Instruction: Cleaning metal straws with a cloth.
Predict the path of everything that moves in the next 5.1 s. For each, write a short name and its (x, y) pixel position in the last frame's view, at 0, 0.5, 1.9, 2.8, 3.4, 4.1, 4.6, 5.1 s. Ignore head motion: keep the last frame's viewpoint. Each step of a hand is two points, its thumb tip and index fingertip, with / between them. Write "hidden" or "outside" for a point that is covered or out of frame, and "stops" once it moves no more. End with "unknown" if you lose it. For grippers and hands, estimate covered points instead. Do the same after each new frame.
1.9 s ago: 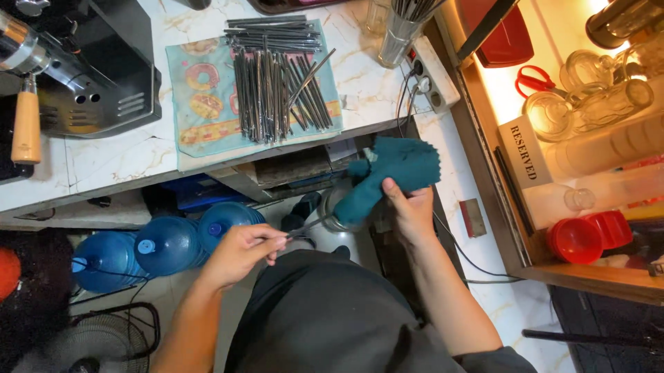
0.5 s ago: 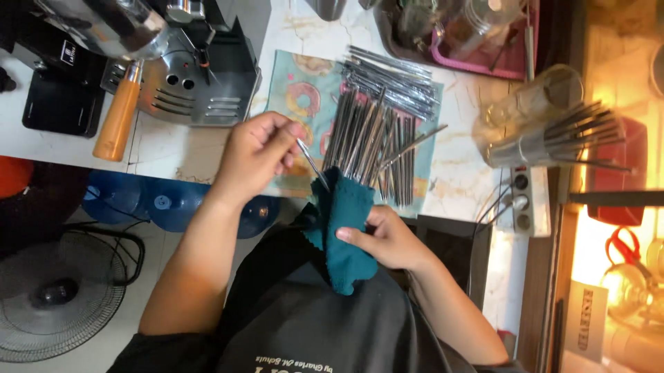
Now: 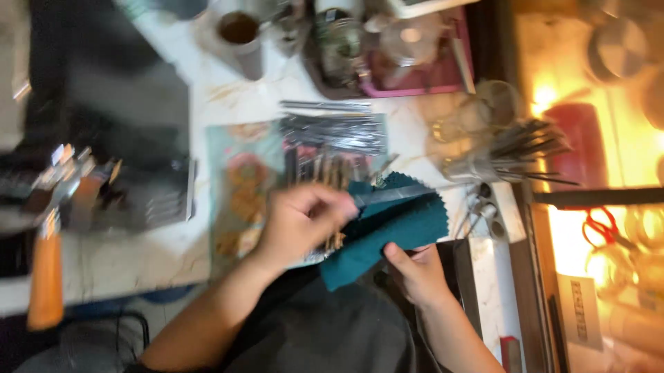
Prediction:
teal cloth: (386, 228) (511, 279) (456, 362) outside outside (406, 346) (436, 352) (479, 346)
metal straw: (389, 196) (486, 183) hidden hidden hidden hidden hidden hidden
metal straw: hidden hidden (379, 223) outside outside (448, 278) (452, 350) (481, 338)
left hand: (340, 206)/(340, 202) (452, 169)/(454, 161) (375, 242)/(358, 230) outside (428, 359)/(426, 362) (446, 267)/(444, 271) (428, 315)/(438, 312) (437, 314)/(447, 309)
right hand: (393, 245)/(388, 235) (527, 286)/(515, 279) outside/(459, 350) outside outside (399, 361)/(397, 350) (431, 369)/(440, 349) (491, 354)/(484, 339)

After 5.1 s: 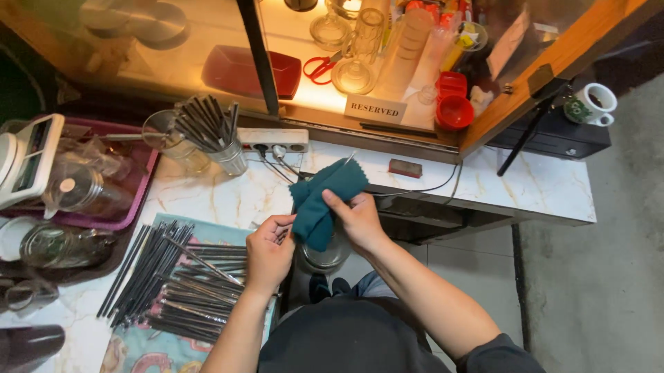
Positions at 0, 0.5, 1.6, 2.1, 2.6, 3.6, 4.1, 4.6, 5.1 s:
teal cloth: (324, 201) (324, 204) (321, 209) (347, 176) (323, 219) (369, 263) (342, 226) (367, 207) (373, 215)
metal straw: (320, 197) (287, 191) (307, 193) (320, 227) (326, 199) (297, 189) (355, 208) (311, 231) (158, 171)
left hand: (296, 227)/(296, 216) (257, 228)/(270, 231) (283, 231)/(292, 232) (309, 245)/(313, 249) (309, 241)/(313, 243) (268, 183)/(275, 185) (326, 240)/(327, 232) (295, 241)/(297, 233) (125, 200)/(118, 198)
right hand: (327, 195)/(322, 194) (333, 208)/(334, 210) (328, 208)/(325, 208) (354, 170)/(347, 167) (331, 225)/(322, 221) (368, 269)/(362, 267) (344, 230)/(336, 228) (378, 198)/(369, 197) (379, 213)/(370, 210)

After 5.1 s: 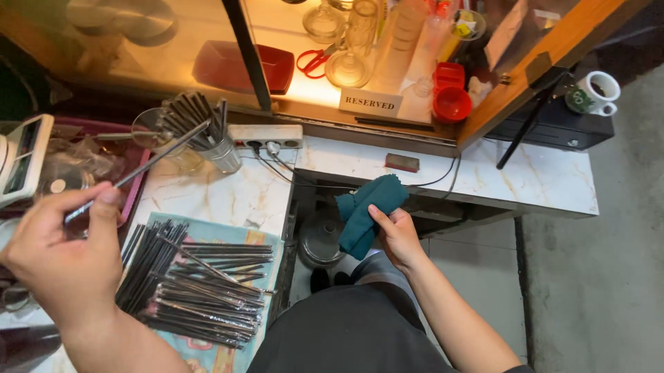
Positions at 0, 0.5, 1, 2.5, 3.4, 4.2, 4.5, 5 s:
teal cloth: (369, 210) (346, 212) (340, 230) (336, 230) (338, 238) (364, 212) (349, 216) (395, 208)
metal straw: (145, 167) (197, 114) hidden hidden hidden hidden hidden hidden
metal straw: hidden hidden hidden (342, 213) (352, 216) (333, 200) (346, 208) (354, 198)
left hand: (112, 196)/(105, 194) (197, 129)/(184, 114) (193, 245)/(202, 236) (322, 253)/(332, 251) (332, 247)/(340, 254) (317, 232)/(329, 237) (340, 243)/(347, 242) (340, 228)/(350, 231)
right hand: (374, 208)/(367, 205) (353, 214)/(346, 215) (353, 223)/(340, 223) (340, 234)/(335, 231) (339, 243)/(333, 241) (373, 217)/(365, 211) (350, 219)/(345, 218) (401, 216)/(393, 208)

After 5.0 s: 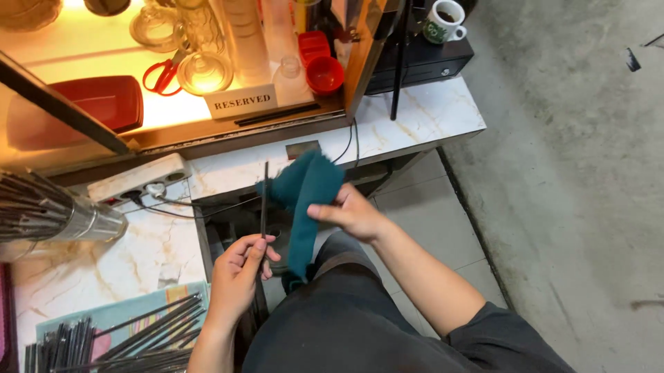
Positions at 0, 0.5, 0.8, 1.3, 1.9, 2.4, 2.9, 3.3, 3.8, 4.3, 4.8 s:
teal cloth: (306, 202) (340, 215) (337, 246) (354, 235) (247, 242) (267, 215) (291, 222) (294, 232) (267, 261) (236, 268) (239, 219)
metal straw: (265, 207) (344, 179) (340, 181) (263, 194) (235, 249) outside (22, 213) hidden hidden hidden hidden
metal straw: (145, 314) (145, 314) (145, 314) (145, 314) (145, 314) (145, 314) (145, 314) (145, 314) (133, 314) (228, 240) (238, 270)
left hand: (262, 244)/(275, 241) (292, 212)/(300, 210) (341, 187)/(348, 189) (228, 197)/(239, 196) (230, 286)/(230, 279) outside (44, 228)/(32, 226) (72, 302)/(75, 294) (122, 332)/(119, 325) (228, 285)/(218, 275) (229, 294)/(212, 290)
right hand: (313, 208)/(304, 203) (340, 216)/(334, 213) (339, 249)/(335, 244) (357, 241)/(352, 236) (250, 238)/(244, 239) (271, 212)/(263, 209) (299, 227)/(294, 224) (304, 233)/(306, 234) (280, 255)/(273, 254) (247, 278)/(242, 271) (245, 221)/(240, 218)

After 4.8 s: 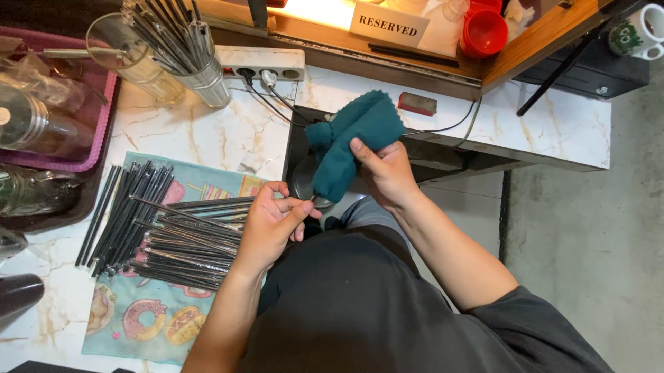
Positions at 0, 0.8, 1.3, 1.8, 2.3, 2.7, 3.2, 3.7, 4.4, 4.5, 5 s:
teal cloth: (351, 140) (327, 180) (418, 106) (351, 180) (334, 224) (339, 221) (358, 206) (353, 200) (332, 182) (322, 192) (342, 170)
metal straw: (324, 186) (340, 157) (324, 154) (355, 151) (299, 185) (224, 154) (183, 58) hidden hidden hidden hidden
metal straw: hidden hidden hidden hidden hidden hidden hidden (215, 201) (288, 151) (328, 162) (343, 157)
left hand: (305, 204)/(290, 192) (316, 195)/(293, 177) (308, 193)/(281, 185) (324, 201)/(316, 192) (293, 172)/(301, 181) (166, 141)/(183, 144) (191, 58)/(176, 52) (190, 193)/(200, 190) (270, 194)/(273, 193) (304, 197)/(310, 198) (324, 209)/(334, 207)
right hand: (357, 144)/(350, 140) (325, 189)/(321, 185) (425, 114)/(417, 105) (353, 187)/(345, 183) (336, 235)/(332, 226) (342, 234)/(342, 230) (359, 220)/(356, 218) (373, 198)/(355, 189) (343, 195)/(332, 188) (329, 200)/(322, 193) (348, 171)/(342, 170)

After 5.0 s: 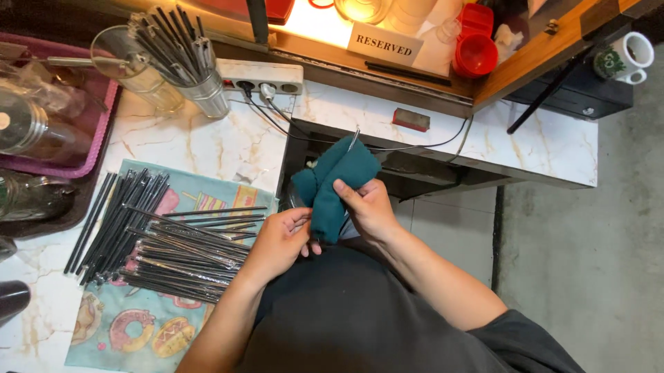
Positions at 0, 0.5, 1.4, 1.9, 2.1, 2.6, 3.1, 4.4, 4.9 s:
teal cloth: (334, 183) (392, 130) (390, 124) (319, 189) (311, 219) (321, 229) (349, 218) (353, 196) (318, 196)
metal straw: (335, 171) (304, 170) (335, 181) (319, 147) (283, 172) (251, 181) (70, 92) hidden hidden
metal straw: hidden hidden hidden hidden hidden hidden hidden (209, 160) (322, 173)
left hand: (316, 222)/(326, 220) (288, 212)/(302, 211) (308, 222)/(322, 221) (289, 212)/(294, 210) (278, 175)/(281, 165) (220, 162)/(239, 172) (33, 89)/(57, 79) (205, 197)/(204, 187) (308, 212)/(318, 206)
right hand: (340, 184)/(334, 183) (398, 137)/(388, 128) (395, 124)/(385, 116) (322, 200)/(316, 196) (315, 229)/(313, 221) (331, 243)/(341, 238) (352, 230)/(349, 229) (367, 205)/(359, 201) (320, 202)/(316, 199)

